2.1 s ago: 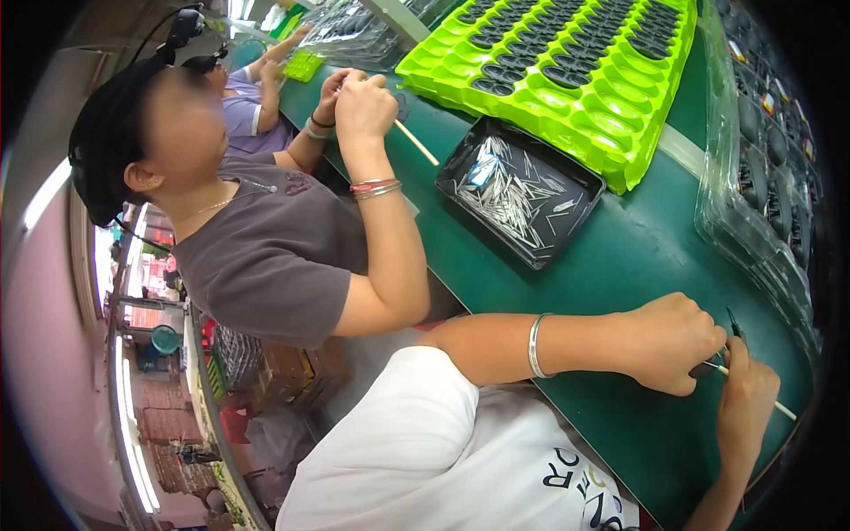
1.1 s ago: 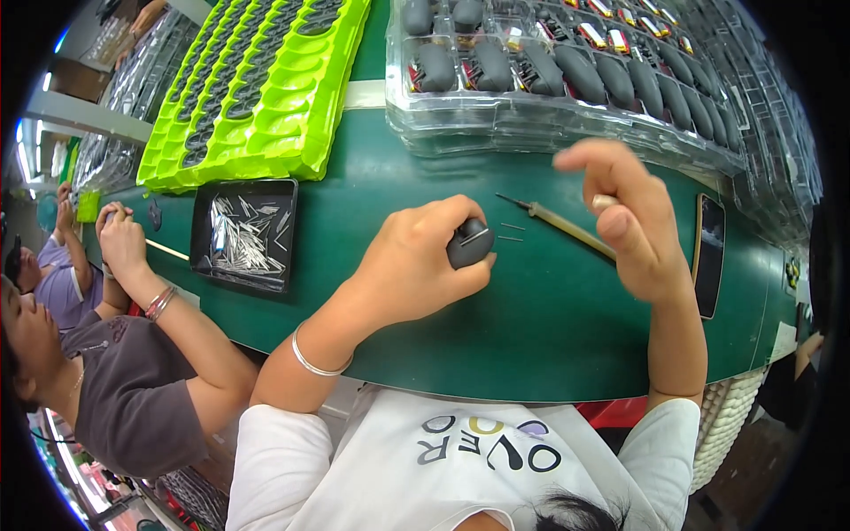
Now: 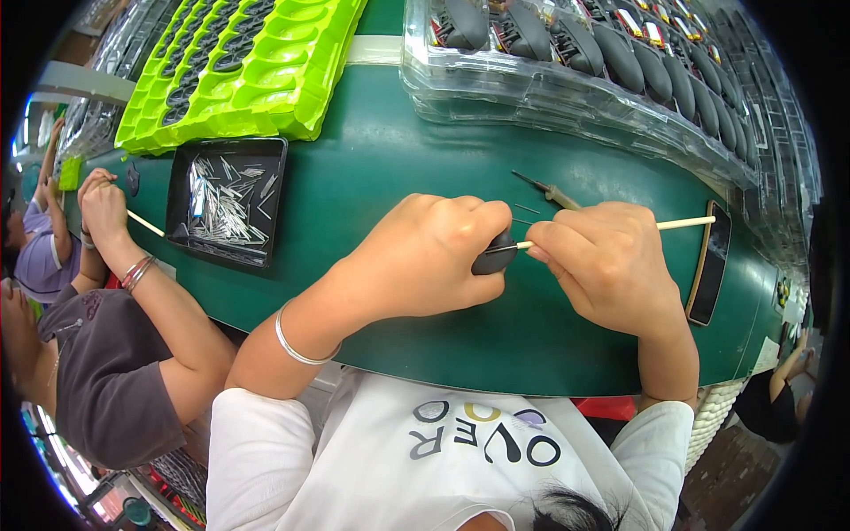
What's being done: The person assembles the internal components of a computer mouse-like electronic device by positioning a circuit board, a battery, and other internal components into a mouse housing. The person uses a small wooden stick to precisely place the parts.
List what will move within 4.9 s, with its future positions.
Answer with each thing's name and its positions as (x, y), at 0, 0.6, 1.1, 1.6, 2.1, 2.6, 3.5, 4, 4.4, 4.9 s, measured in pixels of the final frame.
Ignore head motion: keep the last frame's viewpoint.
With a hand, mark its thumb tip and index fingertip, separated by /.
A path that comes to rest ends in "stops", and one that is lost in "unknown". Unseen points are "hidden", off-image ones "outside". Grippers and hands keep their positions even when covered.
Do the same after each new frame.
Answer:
thin wooden stick: (615, 232) (608, 241) (610, 239) (599, 247) (628, 206) (635, 231) (627, 236) (626, 225) (611, 218) (617, 240)
brown-handled metal pick tool: (566, 200) (566, 200) (566, 200) (566, 200) (572, 204) (561, 232) (550, 245) (550, 234) (610, 169) (610, 169)
dark gray oval device assembly: (491, 252) (497, 262) (499, 249) (507, 271) (487, 220) (489, 228) (483, 243) (482, 238) (461, 228) (490, 215)
left hand: (484, 262)/(491, 235) (486, 266)/(490, 243) (497, 262)/(511, 217) (495, 277)/(507, 242) (497, 231)/(495, 186) (497, 238)/(505, 188) (490, 248)/(500, 206) (490, 250)/(498, 206) (507, 263)/(507, 200) (502, 255)/(519, 170)
right hand: (546, 251)/(553, 247) (535, 264)/(541, 258) (560, 251)/(563, 247) (543, 266)/(553, 264) (578, 214)/(583, 193) (559, 249)/(561, 208) (554, 257)/(563, 233) (558, 250)/(558, 218) (546, 232)/(546, 204) (533, 260)/(540, 183)

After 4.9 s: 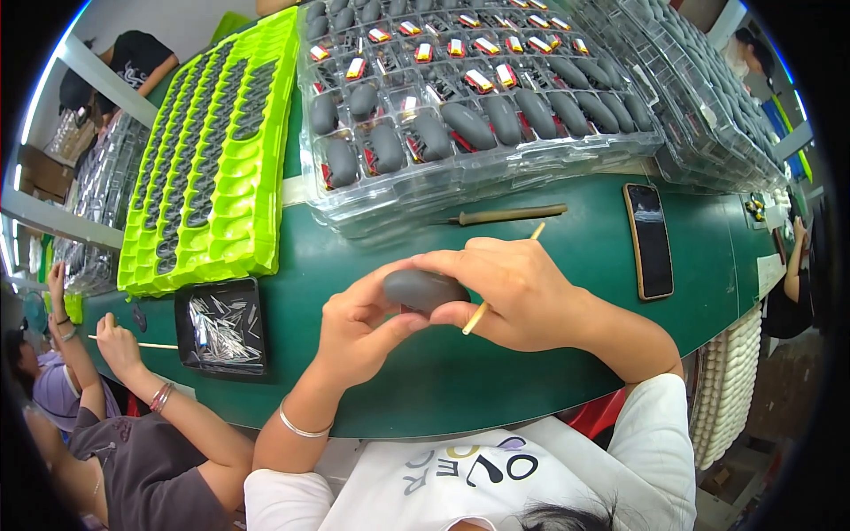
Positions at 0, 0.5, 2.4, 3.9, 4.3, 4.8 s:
thin wooden stick: (505, 277) (516, 284) (458, 52) (526, 297) (530, 286) (517, 164)
dark gray oval device assembly: (425, 291) (420, 299) (474, 121) stops
gray inner housing with circuit board and battery: hidden hidden hidden (447, 312) (442, 317) (456, 346)
left hand: (424, 322)/(414, 256) (423, 324)/(384, 234) outside (251, 129)/(248, 120) (241, 143)/(241, 131) (400, 176)/(384, 168)
right hand: (442, 319)/(423, 263) (447, 321)/(436, 273) (448, 73)/(465, 62) (464, 323)/(472, 309) (468, 306)/(479, 298) (452, 180)/(450, 156)

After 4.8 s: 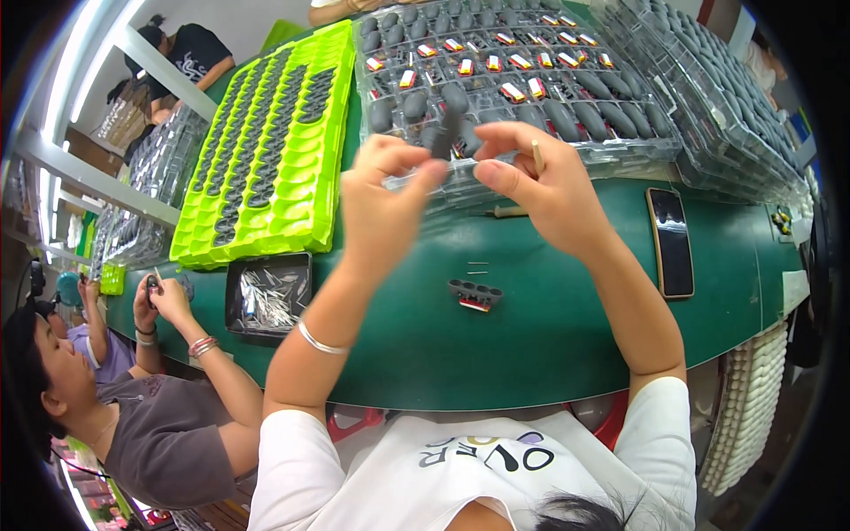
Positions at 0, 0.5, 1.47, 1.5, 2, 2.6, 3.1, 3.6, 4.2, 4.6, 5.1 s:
thin wooden stick: (538, 159) (564, 210) (520, 229) (516, 232) (515, 231) (513, 240) (511, 247) (498, 253) (516, 228) (528, 249) (553, 252)
gray inner housing with circuit board and battery: (474, 293) (474, 293) (443, 249) (443, 249) (446, 254) (450, 259) (454, 262) (452, 266) (378, 233) (396, 244) (425, 265)
dark gray oval lid: (449, 119) (515, 192) (488, 239) (485, 242) (485, 244) (483, 250) (482, 255) (476, 262) (399, 225) (417, 240) (442, 277)
left hand: (441, 168)/(428, 161) (498, 257)/(512, 184) (435, 254)/(462, 233) (437, 256)/(463, 234) (447, 268)/(469, 239) (451, 277)/(468, 245) (455, 283)/(469, 252) (464, 290)/(475, 260) (387, 236)/(403, 205) (378, 224)/(432, 218) (405, 254)/(469, 258)
right hand: (483, 170)/(483, 153) (514, 186)/(507, 202) (480, 238)/(473, 220) (477, 242)/(469, 222) (479, 246)/(472, 223) (476, 256)/(471, 228) (474, 260)/(472, 233) (471, 262)/(463, 234) (496, 243)/(489, 229) (493, 262)/(497, 257) (494, 265)/(484, 252)

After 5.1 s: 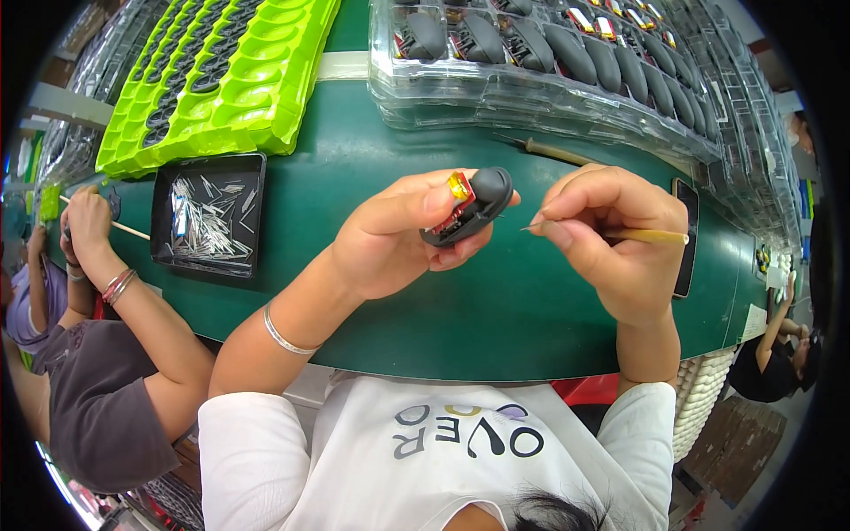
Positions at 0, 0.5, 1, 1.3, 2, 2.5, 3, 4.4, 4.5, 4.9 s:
thin wooden stick: (635, 235) (591, 236) (600, 222) (585, 236) (596, 197) (599, 199) (585, 200) (573, 205) (569, 205) (564, 208)
gray inner housing with circuit board and battery: (467, 204) (472, 216) (475, 230) (474, 241) (459, 216) (459, 220) (447, 218) stops
dark gray oval lid: (477, 222) (479, 233) (482, 251) (478, 258) (465, 236) (465, 238) (449, 232) stops
small metal pin: (531, 227) (502, 230) (510, 236) (508, 247) (500, 220) (499, 222) (481, 219) (471, 227) (468, 228) hidden
left hand: (438, 181)/(508, 200) (453, 198)/(501, 224) (467, 192)/(506, 244) (481, 196)/(499, 250) (445, 168)/(500, 230) (452, 171)/(500, 231) (457, 178)/(478, 227) (465, 181)/(480, 233) (465, 179)/(476, 230) (469, 184)/(468, 232)
right hand: (547, 222)/(545, 204) (522, 236)/(522, 222) (533, 229)/(544, 223) (528, 245)/(539, 236) (531, 219)/(545, 209) (531, 221)/(545, 209) (515, 223)/(529, 214) (517, 222)/(524, 225) (524, 224)/(520, 224) (505, 226)/(511, 229)

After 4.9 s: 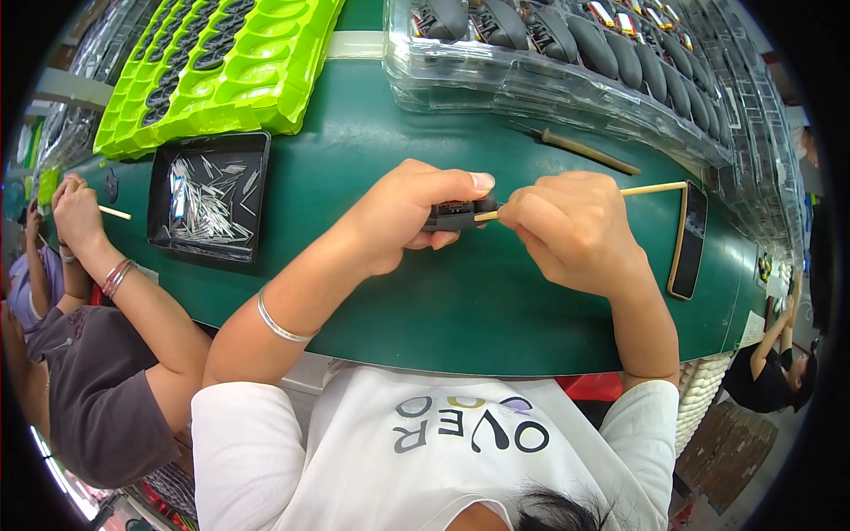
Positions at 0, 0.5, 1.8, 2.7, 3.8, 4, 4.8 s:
thin wooden stick: (580, 202) (607, 167) (573, 232) (589, 177) (724, 461) hidden (745, 285)
brown-handled metal pick tool: (582, 150) (552, 142) (517, 230) hidden (603, 192) stops
gray inner housing with circuit board and battery: (457, 210) (438, 166) (454, 170) (511, 156) outside outside hidden
dark gray oval lid: (456, 223) (443, 184) (459, 184) (532, 163) outside outside hidden
left hand: (484, 171)/(480, 221) (432, 119)/(474, 178) (445, 144)/(473, 176) (480, 112)/(507, 116) outside outside (656, 89)/(654, 62)
right hand: (519, 216)/(525, 220) (562, 154)/(556, 134) (497, 245)/(503, 205) (545, 181)/(541, 142) (736, 470)/(748, 460) unknown

